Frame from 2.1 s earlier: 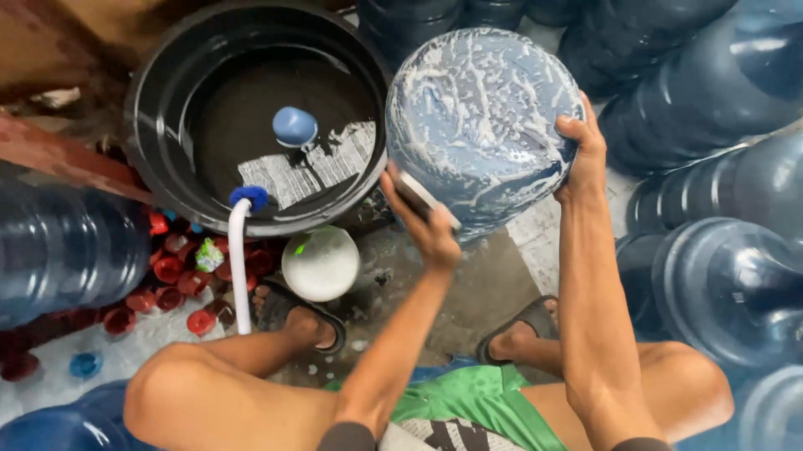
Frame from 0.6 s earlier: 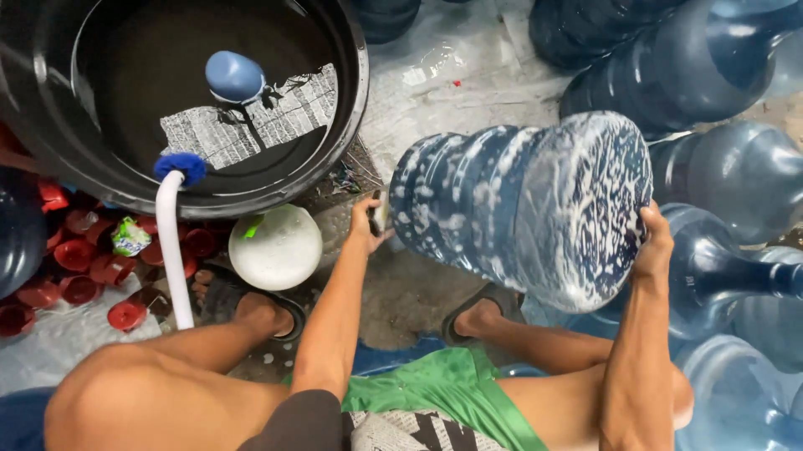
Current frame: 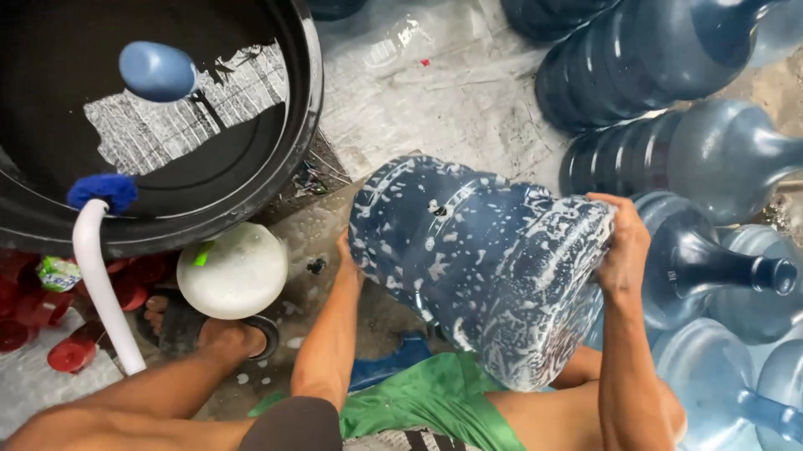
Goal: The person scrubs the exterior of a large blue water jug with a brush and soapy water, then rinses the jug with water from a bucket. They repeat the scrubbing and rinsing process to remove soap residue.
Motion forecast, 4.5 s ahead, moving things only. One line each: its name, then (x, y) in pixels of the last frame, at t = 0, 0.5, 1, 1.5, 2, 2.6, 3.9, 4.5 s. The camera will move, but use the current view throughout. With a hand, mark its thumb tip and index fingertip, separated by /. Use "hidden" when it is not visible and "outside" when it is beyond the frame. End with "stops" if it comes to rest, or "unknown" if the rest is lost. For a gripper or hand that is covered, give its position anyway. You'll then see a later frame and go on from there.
large blue water jug: (477, 261) (490, 181) (475, 190) (480, 220) (460, 217) (458, 207) (455, 218) (448, 230)
small scrub brush: (354, 173) (355, 93) (500, 84) (545, 127) (451, 149) (421, 179) (398, 210) hidden
left hand: (357, 218)/(367, 221) (366, 89)/(373, 69) (497, 132)/(516, 46) (530, 158)/(544, 74) (457, 167)/(451, 127) (447, 212)/(444, 170) (403, 190)/(399, 191) (420, 161)/(407, 130)
right hand: (629, 220)/(591, 203) (665, 274)/(647, 267) (504, 239)/(489, 215) (532, 172)/(554, 150) (595, 197)/(604, 198) (601, 213)/(599, 219) (592, 209)/(598, 224) (581, 224)/(597, 225)

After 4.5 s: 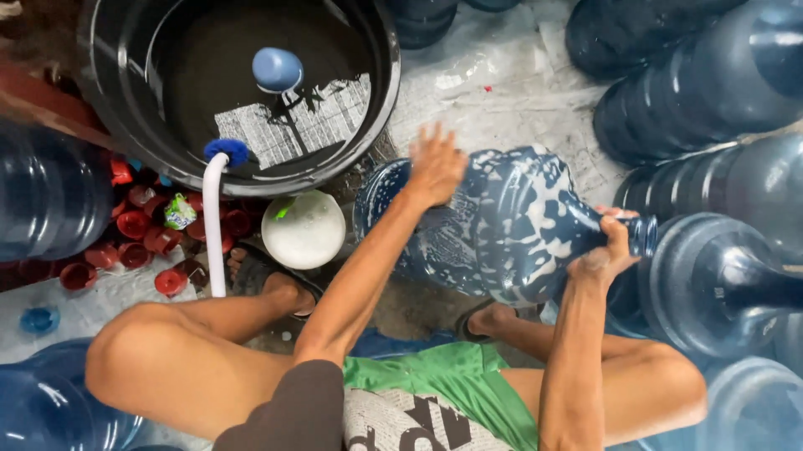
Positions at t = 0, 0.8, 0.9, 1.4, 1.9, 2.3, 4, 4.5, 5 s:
large blue water jug: (483, 223) (482, 209) (481, 212) (483, 220) (486, 216) (494, 187) hidden (496, 152) (485, 149)
small scrub brush: hidden hidden hidden (477, 178) (379, 220) (307, 232) hidden hidden hidden
blue plastic cup: (277, 69) (277, 69) (277, 69) (277, 69) (277, 69) (277, 69) (294, 106) (498, 42) hidden
left hand: (465, 163)/(457, 139) (468, 224)/(457, 184) (474, 216)/(464, 175) (495, 146)/(503, 122) (369, 204)/(367, 193) (313, 232)/(311, 226) (286, 126)/(274, 112) (486, 35)/outside (510, 19)/(504, 37)
right hand: (607, 225)/(623, 227) (603, 201)/(614, 206) (598, 201)/(612, 205) (601, 204)/(611, 209) (591, 197)/(609, 205) (555, 140)/(570, 141) unknown

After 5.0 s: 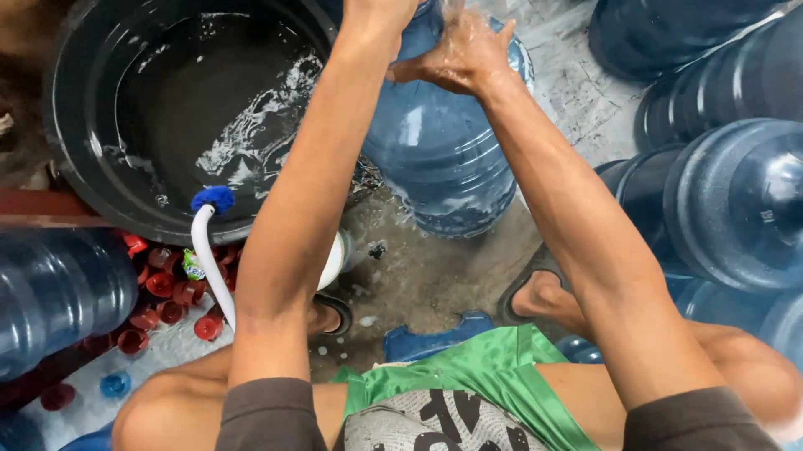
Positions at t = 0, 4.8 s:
large blue water jug: (449, 125) (485, 143)
left hand: outside/(416, 3) (271, 180)/(237, 172)
right hand: (390, 71)/outside (544, 36)/(578, 9)

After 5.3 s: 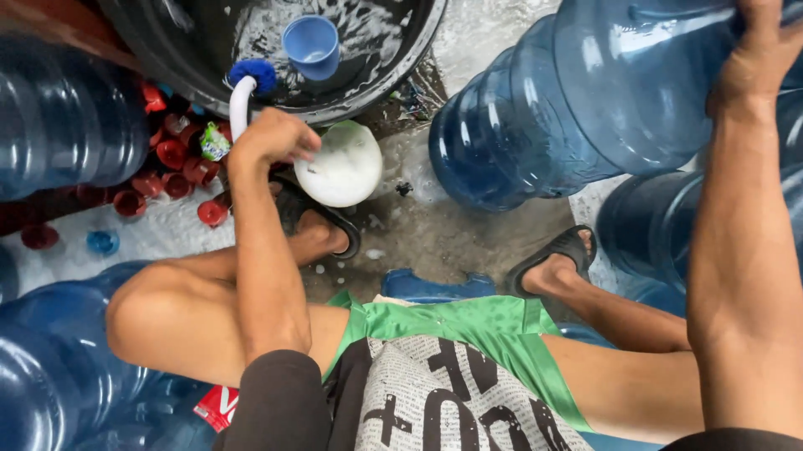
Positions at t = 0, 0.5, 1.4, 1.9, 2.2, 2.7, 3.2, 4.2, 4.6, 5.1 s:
large blue water jug: (578, 102) (574, 102) (581, 111) (596, 108) (597, 115) (604, 114) (603, 124) (618, 148) (620, 145) (627, 129)
soapy gray scouring cloth: hidden hidden hidden (339, 148) (345, 148) (360, 164) (360, 162) (468, 183) (646, 83) (630, 192)
left hand: (312, 135)/(318, 137) (359, 178)/(360, 173) (364, 184)/(360, 162) (341, 146)/(344, 154) (368, 159)/(328, 146) (370, 166)/(360, 159) (365, 169)/(356, 160) (466, 155)/(488, 144) (666, 92)/(671, 73) (651, 177)/(663, 144)

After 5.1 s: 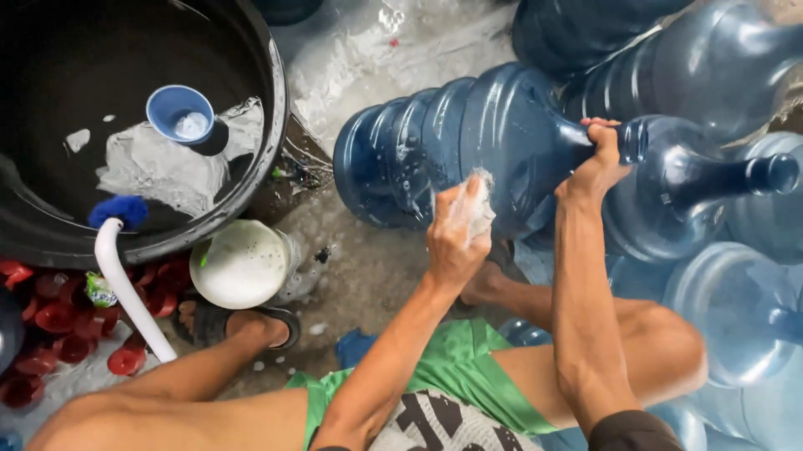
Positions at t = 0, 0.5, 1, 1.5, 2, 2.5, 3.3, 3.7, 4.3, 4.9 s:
large blue water jug: (467, 148) (463, 151) (469, 163) (459, 163) (466, 160) (457, 166) (455, 164) (453, 162) (451, 163) (447, 166)
soapy gray scouring cloth: (476, 207) (474, 137) (469, 126) (453, 137) (456, 160) (456, 189) (455, 190) (442, 178) (436, 181) (438, 196)
left hand: (487, 189)/(480, 163) (483, 147)/(487, 126) (479, 129)/(476, 107) (475, 138)/(470, 123) (469, 160)/(476, 140) (466, 182)/(469, 168) (464, 182)/(465, 171) (457, 177)/(459, 167) (451, 181)/(451, 173) (452, 189)/(453, 180)
right hand: (596, 128)/(606, 130) (597, 134)/(610, 138) (597, 142)/(609, 138) (588, 133)/(600, 127) (589, 128)/(602, 127) (584, 131)/(594, 130) (576, 132)/(588, 131) (573, 133)/(583, 133) stops

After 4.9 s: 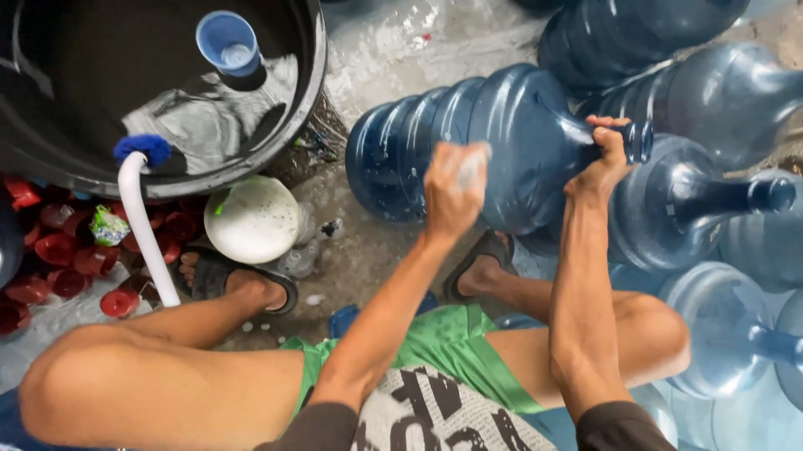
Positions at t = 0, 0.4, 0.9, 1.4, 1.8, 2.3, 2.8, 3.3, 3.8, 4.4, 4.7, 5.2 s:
large blue water jug: (477, 148) (477, 147) (478, 144) (476, 142) (475, 143) (464, 133) (466, 126) (467, 114) (461, 114) (465, 112) (469, 111) (463, 104)
soapy gray scouring cloth: (470, 169) (470, 175) (468, 189) (461, 152) (441, 170) (462, 149) (476, 190) (466, 147) (451, 116) (469, 181) (465, 157) (422, 120)
left hand: (484, 164)/(487, 155) (486, 173)/(488, 165) (481, 179)/(483, 169) (477, 154)/(479, 146) (453, 131)/(454, 120) (469, 149)/(471, 132) (472, 181)/(479, 167) (472, 150)/(475, 138) (465, 119)/(463, 113) (471, 160)/(473, 152) (469, 151)/(471, 138) (435, 113)/(432, 104)
right hand: (598, 130)/(609, 132) (600, 123)/(609, 127) (593, 121)/(605, 121) (595, 122)/(602, 121) (592, 111)/(600, 108) (571, 87)/(582, 85) (569, 86)/(576, 84) (571, 76)/(577, 80) (562, 75)/(574, 78) (569, 69)/(576, 72) (571, 76)/(576, 80) (546, 82)/(557, 74)

